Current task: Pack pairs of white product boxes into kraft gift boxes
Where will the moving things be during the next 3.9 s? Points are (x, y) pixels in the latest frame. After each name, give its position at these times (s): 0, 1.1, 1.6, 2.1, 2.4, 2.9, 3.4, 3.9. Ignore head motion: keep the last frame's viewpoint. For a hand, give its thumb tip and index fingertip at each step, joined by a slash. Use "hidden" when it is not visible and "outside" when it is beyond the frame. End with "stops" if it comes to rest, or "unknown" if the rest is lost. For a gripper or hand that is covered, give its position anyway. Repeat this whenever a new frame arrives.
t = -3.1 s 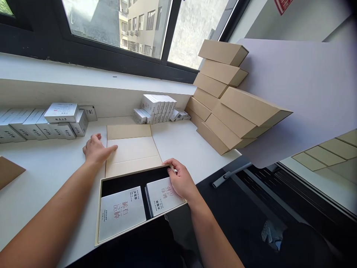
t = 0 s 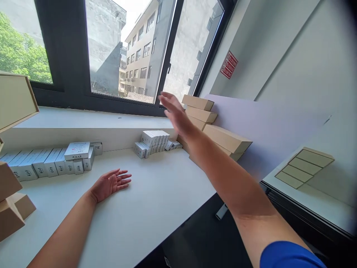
kraft gift box with flip lid: (198, 102) (198, 102) (198, 104) (200, 99) (180, 117) (141, 172) (131, 177) (136, 188)
left hand: (121, 169)/(129, 171) (169, 164)/(173, 171) (170, 167)/(173, 172) (168, 167)/(173, 170) (153, 152)/(160, 155) (108, 170)/(116, 169) (99, 179)/(98, 190) (107, 175)/(106, 188)
right hand: (160, 99)/(161, 95) (217, 98)/(216, 101) (202, 104)/(211, 102) (207, 92)/(216, 90) (196, 121)/(201, 115) (161, 174)/(163, 163) (148, 192)/(155, 164) (154, 171)/(156, 171)

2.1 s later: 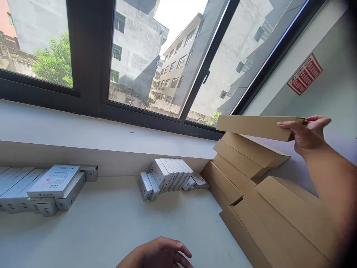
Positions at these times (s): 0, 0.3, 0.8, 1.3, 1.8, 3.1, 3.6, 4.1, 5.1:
kraft gift box with flip lid: (259, 127) (227, 179) (123, 262) (108, 254) outside outside outside outside outside
left hand: (179, 246)/(188, 255) (156, 211)/(168, 214) (50, 263)/(85, 235) (42, 261)/outside (58, 256)/outside (42, 251)/(55, 258) (53, 248)/(77, 228) unknown
right hand: (276, 116)/(301, 115) (271, 196)/(283, 178) outside/(169, 254) outside/(155, 238) outside/(153, 257) outside/(221, 260) outside/(212, 257) (201, 239)/(195, 214) (86, 233)/(81, 223)

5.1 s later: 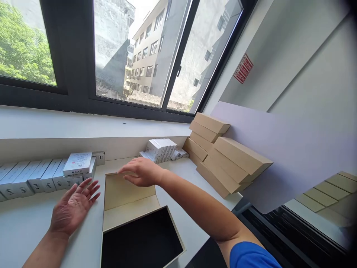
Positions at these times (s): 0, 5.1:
left hand: (78, 183)/(90, 178) (88, 186)/(91, 184)

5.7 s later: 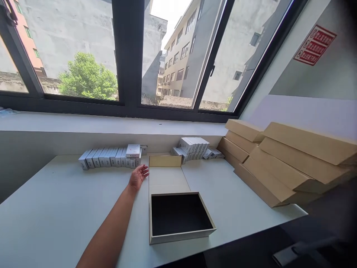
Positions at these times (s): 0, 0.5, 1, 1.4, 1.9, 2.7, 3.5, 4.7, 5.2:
pair of white product boxes: (86, 159) (86, 159) (86, 159) (86, 159) (86, 159) (86, 159) (85, 157) (120, 169) (120, 172)
left hand: (143, 166)/(144, 165) (146, 166)/(146, 165) (146, 166)/(146, 164) (147, 165)/(147, 166) (146, 166)/(148, 165) (92, 170)/(74, 169) (92, 163)/(71, 160) (123, 175)/(120, 163) (120, 177)/(113, 165)

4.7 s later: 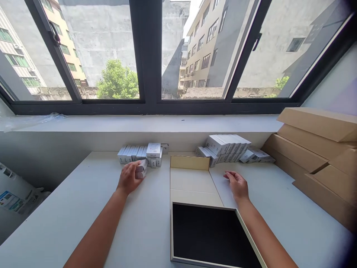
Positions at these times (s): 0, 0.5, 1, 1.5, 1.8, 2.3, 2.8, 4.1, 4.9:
pair of white product boxes: (140, 169) (141, 171) (144, 172) (146, 172) (144, 174) (142, 175) (140, 177) (145, 178) (138, 182)
left hand: (144, 175)/(140, 162) (141, 177)/(135, 164) (145, 183)/(138, 167) (148, 178)/(139, 164) (144, 177)/(136, 162) (139, 185)/(138, 168) (136, 184)/(137, 168) (151, 186)/(147, 167) (142, 188)/(139, 179)

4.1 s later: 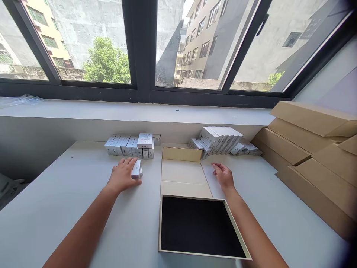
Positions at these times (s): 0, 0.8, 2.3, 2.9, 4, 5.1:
pair of white product boxes: (134, 170) (127, 174) (215, 229) (220, 226) (221, 228) (221, 228)
left hand: (140, 178)/(137, 159) (130, 181)/(128, 171) (222, 248)/(201, 209) (220, 257)/(204, 214) (119, 151)/(103, 141) unknown
right hand: (212, 163)/(212, 165) (212, 164)/(210, 165) (210, 165)/(209, 163) (209, 165)/(208, 163) (205, 167)/(206, 164) (207, 164)/(207, 163)

